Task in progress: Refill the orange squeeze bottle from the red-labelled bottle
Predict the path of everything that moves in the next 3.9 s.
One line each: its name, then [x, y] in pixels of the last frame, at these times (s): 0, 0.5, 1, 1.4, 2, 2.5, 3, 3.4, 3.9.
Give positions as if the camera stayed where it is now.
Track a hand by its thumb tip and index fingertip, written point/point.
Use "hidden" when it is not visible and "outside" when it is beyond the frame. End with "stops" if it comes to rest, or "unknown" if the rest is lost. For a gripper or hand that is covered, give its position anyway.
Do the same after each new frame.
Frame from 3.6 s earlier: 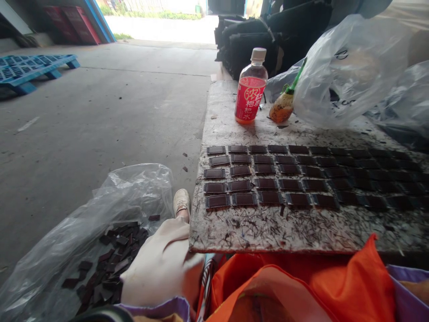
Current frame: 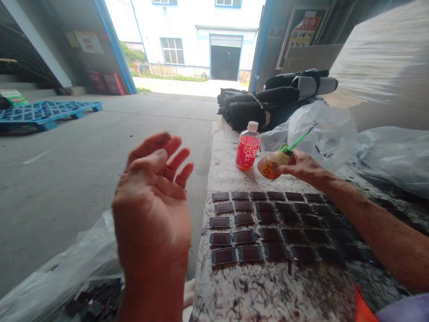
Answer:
orange squeeze bottle: [275, 164] [249, 230] [236, 230] [222, 236] [227, 233] [277, 235] [273, 237] [282, 268] [292, 291]
green nozzle cap: [298, 141] [276, 194] [282, 201] [250, 216] [262, 199] [291, 202] [322, 204] [326, 225] [324, 251]
left hand: [163, 153]/[166, 140] [229, 225]/[256, 223] [228, 248]/[217, 225] [226, 231]/[234, 229] [236, 247]/[242, 232] [233, 276]/[258, 242] [237, 259]/[262, 248] [272, 259]/[333, 288] [315, 272]/outside
right hand: [273, 167]/[275, 160] [269, 254]/[262, 222] [259, 231]/[265, 229] [261, 263]/[265, 251] [267, 238]/[281, 238] unknown

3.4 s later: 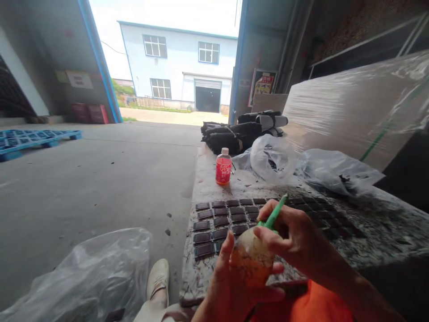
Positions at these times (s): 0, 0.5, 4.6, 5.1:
orange squeeze bottle: [252, 257] [270, 270] [247, 219] [215, 190]
green nozzle cap: [273, 215] [284, 230] hidden hidden
left hand: [233, 232]/[264, 240] [258, 236]/[291, 255] [204, 225]/[222, 221] [191, 221]/[197, 221]
right hand: [257, 232]/[262, 234] [275, 253]/[276, 247] [245, 229]/[237, 203] [208, 188]/[211, 189]

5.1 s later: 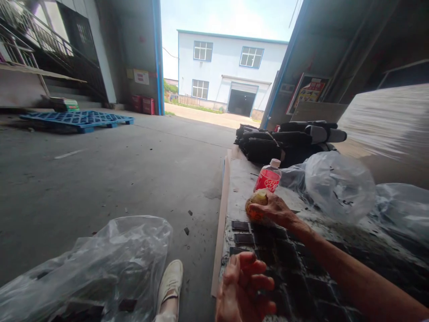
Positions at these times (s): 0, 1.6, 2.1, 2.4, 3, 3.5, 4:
red-labelled plastic bottle: [267, 180] [275, 182] [296, 160] [297, 279] [306, 295] [301, 319] outside
white bottle cap: [276, 163] hidden hidden [355, 221] hidden hidden hidden
right hand: [250, 202]/[252, 203] [285, 164]/[287, 168] [311, 138]/[319, 146] [350, 217]/[329, 210] [386, 240]/[341, 250] [421, 300]/[358, 294] outside/[359, 282]

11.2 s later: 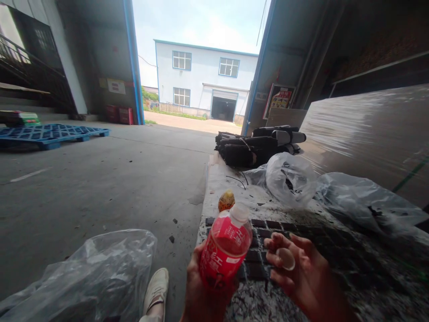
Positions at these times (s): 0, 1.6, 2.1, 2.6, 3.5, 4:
orange squeeze bottle: [227, 201] [227, 202] [223, 193] [235, 260] [256, 301] [255, 303]
red-labelled plastic bottle: [225, 249] hidden [303, 248] [302, 245] [297, 228] [297, 226]
left hand: [215, 245]/[217, 244] [234, 204]/[226, 196] [227, 191]/[224, 188] [254, 268]/[234, 239] outside/[247, 273] outside/[247, 273]

